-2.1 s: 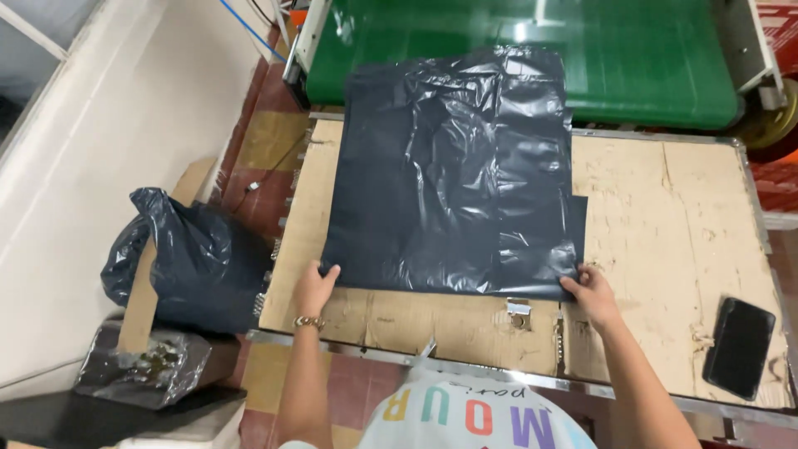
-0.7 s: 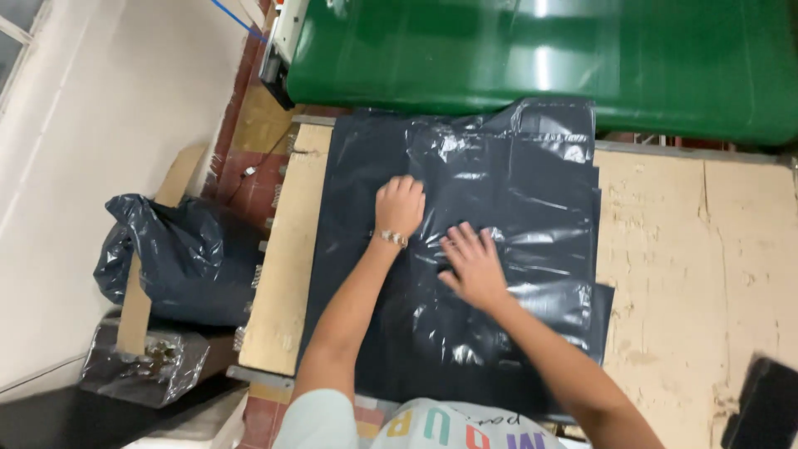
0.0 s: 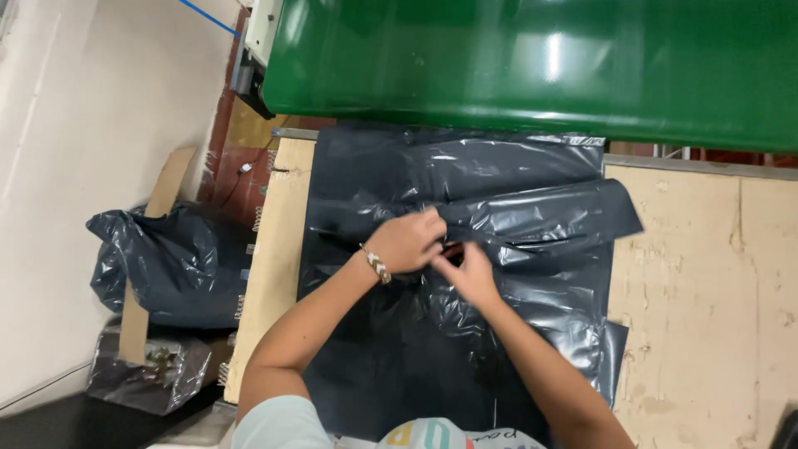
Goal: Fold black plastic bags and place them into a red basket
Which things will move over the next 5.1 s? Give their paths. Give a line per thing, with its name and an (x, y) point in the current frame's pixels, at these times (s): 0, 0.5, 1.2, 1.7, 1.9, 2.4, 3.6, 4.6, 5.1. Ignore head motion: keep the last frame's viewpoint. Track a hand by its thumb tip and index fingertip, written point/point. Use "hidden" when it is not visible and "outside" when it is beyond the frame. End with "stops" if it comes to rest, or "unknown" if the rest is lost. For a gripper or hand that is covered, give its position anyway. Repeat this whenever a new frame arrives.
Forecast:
stack of flat black plastic bags: (459, 281) (463, 280) (459, 276) (458, 277) (457, 277) (456, 283) (453, 330) (456, 352) (459, 332)
left hand: (436, 249)/(439, 228) (385, 117)/(382, 111) (429, 242)/(424, 208) (437, 253)/(437, 224) (437, 253)/(437, 224) (421, 258)/(424, 225) (374, 228)/(362, 234) (339, 299)/(313, 281) (328, 362)/(329, 347)
right hand: (436, 256)/(446, 249) (433, 261)/(442, 231) (559, 188)/(612, 171) (556, 183)/(579, 168) (557, 172)/(567, 162) (560, 181)/(575, 159) (512, 265)/(508, 240) (619, 316)/(625, 318) (569, 394)/(571, 387)

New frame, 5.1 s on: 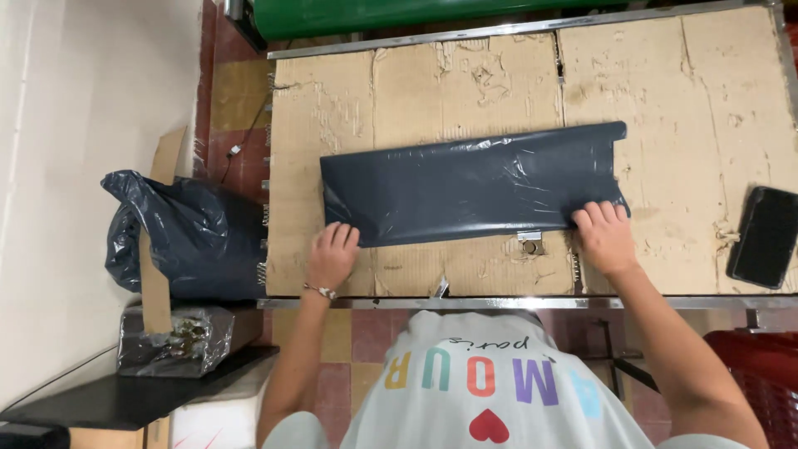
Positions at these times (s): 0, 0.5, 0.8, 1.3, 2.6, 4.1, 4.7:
stack of flat black plastic bags: (471, 188) (472, 192) (472, 186) (475, 192) (527, 208) (528, 222) (518, 220)
left hand: (359, 240)/(358, 227) (460, 206)/(453, 176) (410, 202)/(380, 171) (422, 193)/(398, 159) (463, 201)/(446, 209) (498, 170)/(497, 160) (511, 154)/(501, 140)
right hand: (575, 226)/(576, 218) (467, 202)/(471, 170) (525, 187)/(549, 151) (502, 171)/(521, 132) (538, 251)/(527, 261) (534, 161)/(526, 136) (595, 221)/(601, 206)

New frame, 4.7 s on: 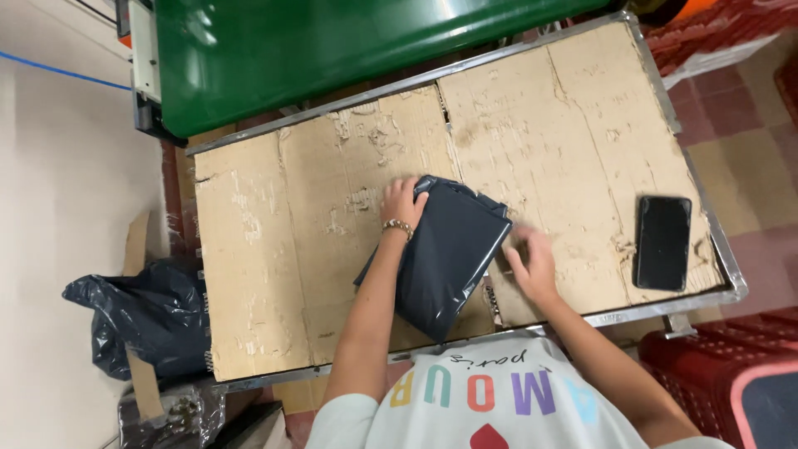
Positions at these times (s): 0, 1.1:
stack of flat black plastic bags: (446, 253) outside
left hand: (425, 193)/(415, 181) (726, 380)/(728, 356)
right hand: (502, 250)/(506, 234) outside

